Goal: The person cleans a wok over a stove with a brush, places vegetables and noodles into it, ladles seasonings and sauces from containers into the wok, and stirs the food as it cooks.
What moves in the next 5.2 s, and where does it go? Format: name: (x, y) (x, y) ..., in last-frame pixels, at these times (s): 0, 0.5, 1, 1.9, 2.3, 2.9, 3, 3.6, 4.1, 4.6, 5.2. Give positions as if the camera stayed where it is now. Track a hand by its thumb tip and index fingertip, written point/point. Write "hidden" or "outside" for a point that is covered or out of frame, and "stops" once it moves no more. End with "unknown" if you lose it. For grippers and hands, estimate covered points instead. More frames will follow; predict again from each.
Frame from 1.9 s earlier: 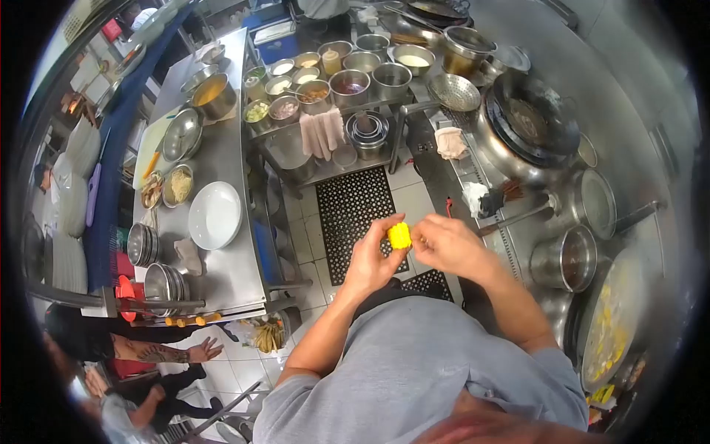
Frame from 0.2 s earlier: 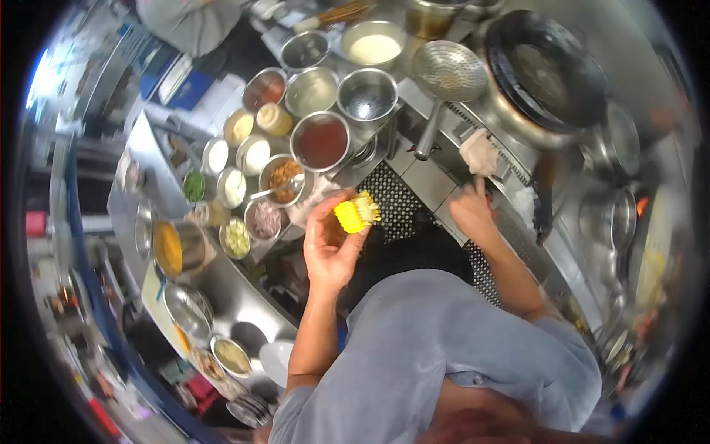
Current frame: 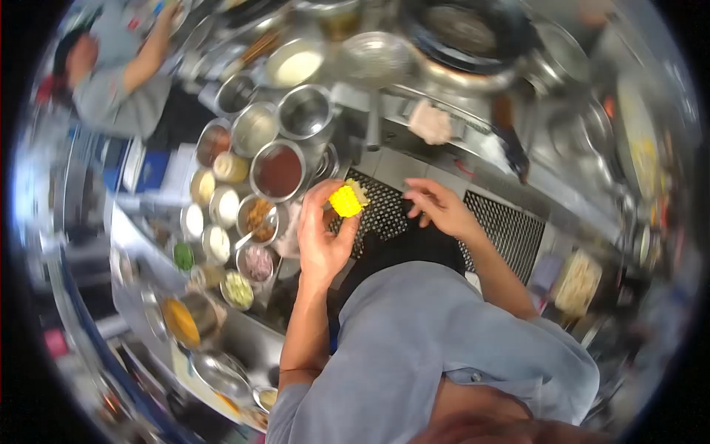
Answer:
yellow corn cob piece: (347, 200) (425, 259) (421, 259) (500, 249) (486, 241) (474, 211) (444, 206) (394, 248) (309, 248) (339, 249) (311, 287)
left hand: (359, 214)/(342, 187) (404, 243)/(407, 221) (417, 252)/(410, 231) (483, 244)/(487, 226) (469, 234)/(465, 215) (456, 207)/(447, 172) (438, 200)/(428, 161) (396, 231)/(376, 211) (335, 232)/(309, 209) (355, 234)/(341, 210) (337, 266)/(322, 254)
right hand: (418, 198)/(408, 185) (414, 223)/(404, 221) (415, 210)/(405, 224) (487, 204)/(474, 208) (474, 211)/(458, 218) (465, 229)/(460, 231) (463, 234)/(458, 236) unknown

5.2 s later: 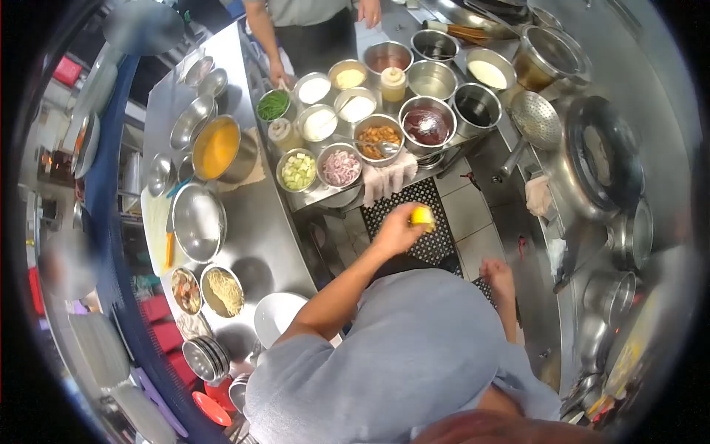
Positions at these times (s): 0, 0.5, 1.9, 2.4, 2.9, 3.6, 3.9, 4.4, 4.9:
yellow corn cob piece: (422, 218) (346, 170) hidden (342, 171) stops
bamboo wok brush with black handle: (567, 253) hidden (582, 241) (581, 269) (589, 137) (602, 188) (585, 171) (593, 188) (595, 185)
left hand: (424, 225)/(420, 207) (337, 165)/(334, 156) (543, 192)/(542, 190) (529, 166)/(526, 166) (564, 161)/(563, 157) (548, 133)/(546, 135) (550, 137)/(549, 138) (563, 151)/(559, 154) (590, 151)/(595, 157)
right hand: (489, 261)/(484, 263) (482, 247)/(479, 241) (613, 242)/(619, 241) (601, 259)/(599, 264) (616, 149)/(615, 147) (632, 172)/(631, 174) (620, 179)/(618, 175) (625, 189)/(622, 185) (629, 191)/(626, 191)

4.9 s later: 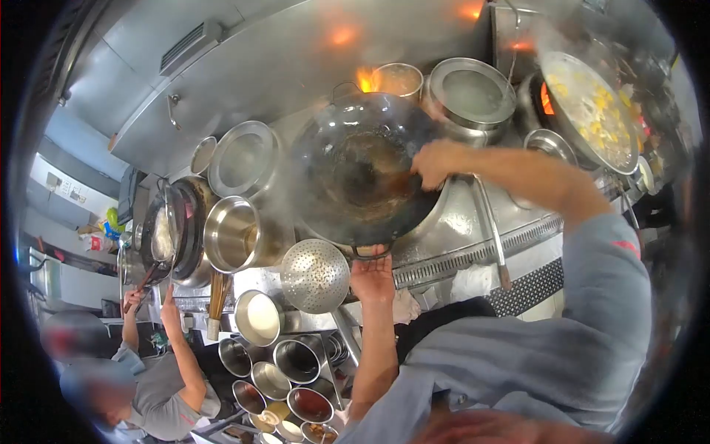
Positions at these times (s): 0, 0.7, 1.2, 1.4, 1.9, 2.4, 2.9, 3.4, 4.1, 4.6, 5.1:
bamboo wok brush with black handle: (402, 181) (363, 147) (451, 156) (468, 245) (427, 233) (436, 134) (395, 180) (352, 227) (413, 92) (477, 174) (468, 254)
black wok: (367, 170) (362, 171) (363, 194) (365, 187) (390, 137) (358, 187) (354, 178) (360, 173) (361, 171) (369, 170) (361, 174)
left hand: (355, 255)/(364, 249) (343, 247)/(352, 253) (322, 270)/(329, 286) (330, 242)/(336, 265) (398, 217)/(395, 233) (355, 266)/(361, 274) (369, 248)/(365, 242) (390, 251)/(385, 254) (391, 250)/(386, 253) (396, 254)/(383, 250) (394, 251)/(390, 251)
right hand: (423, 179)/(420, 173) (380, 163)/(380, 158) (467, 189)/(462, 171) (484, 265)/(478, 261) (463, 255)/(461, 224) (466, 167)/(469, 153) (363, 245)/(352, 223) (384, 231)/(369, 206) (422, 134)/(423, 123) (476, 237)/(485, 205) (504, 274)/(515, 264)

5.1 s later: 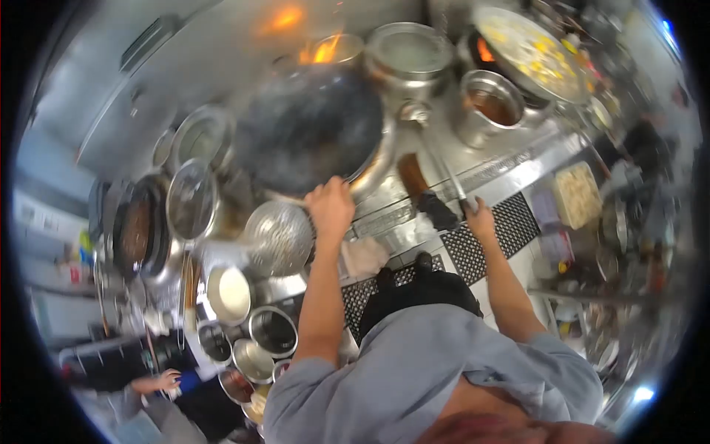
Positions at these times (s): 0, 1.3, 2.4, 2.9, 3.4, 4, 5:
long steel ladle: (440, 161) (549, 125) (343, 155) (352, 157) stops
left hand: (345, 186)/(342, 187) (388, 220)/(376, 209) (424, 371)/(428, 371) (431, 391)/(433, 389) outside/(405, 443) outside outside
right hand: (467, 207)/(476, 197) (567, 159)/(558, 157) (385, 184)/(367, 164) (393, 432)/(384, 436) (334, 439)/(334, 437) (347, 434)/(339, 433) (332, 434)/(329, 435)

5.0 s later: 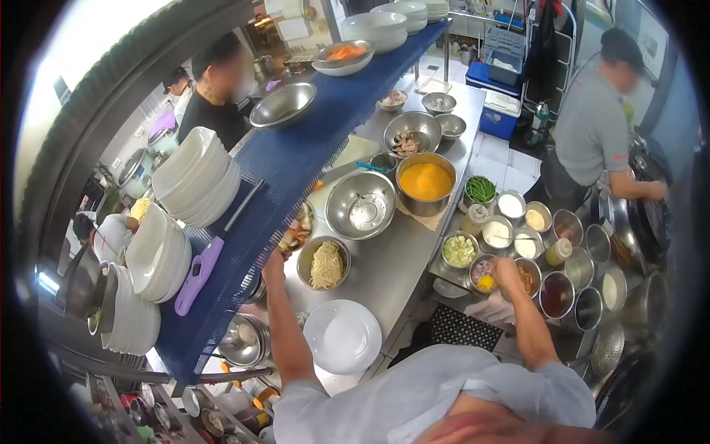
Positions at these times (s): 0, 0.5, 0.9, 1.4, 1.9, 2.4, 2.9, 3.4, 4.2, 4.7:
long steel ladle: (608, 424) (608, 424) hidden outside hidden hidden (665, 336) hidden hidden hidden
small steel bowl: (294, 228) (526, 309) (632, 364) hidden hidden (648, 355) (568, 338) (546, 327) (523, 320) (246, 323)
mixed chopped vegetables: (296, 228) (514, 302) (625, 355) (632, 389) (621, 397) stops
handful of chopped red onion: (494, 270) (619, 323) hidden hidden hidden hidden hidden hidden hidden hidden
left hand: (281, 250)/(274, 246) (510, 317)/(508, 301) (629, 361)/(634, 352) unknown
right hand: (495, 269)/(492, 263) (619, 328)/(618, 325) unknown

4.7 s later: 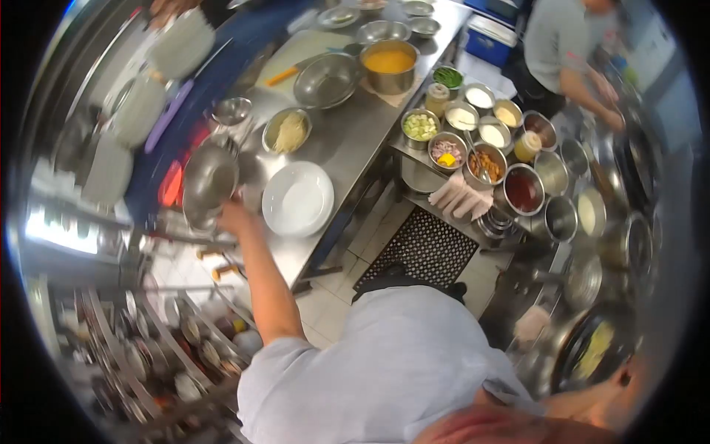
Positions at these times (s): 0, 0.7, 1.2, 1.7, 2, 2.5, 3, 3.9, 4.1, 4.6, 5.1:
long steel ladle: hidden (580, 340) (570, 281) (587, 276) (584, 281) (598, 380) (605, 301) (547, 166) (551, 154) (556, 131) (563, 136)
left hand: (235, 201)/(225, 203) (458, 234)/(457, 225) (449, 207)/(442, 200) (391, 275)/(397, 274) (450, 237)/(448, 237) (580, 352)/(587, 349) (587, 312)/(584, 309) (539, 177)/(535, 179) (547, 163)/(542, 166) (558, 137)/(556, 140) (565, 143)/(562, 145)
right hand: (637, 335)/(640, 326) (546, 363)/(555, 351) (554, 317)/(557, 306) (567, 320)/(567, 308) (560, 322)/(560, 310) (561, 396)/(571, 390) (556, 325)/(560, 317) (571, 166)/(574, 171) (583, 173)/(582, 175) (585, 174)/(580, 175) (591, 182)/(589, 179)

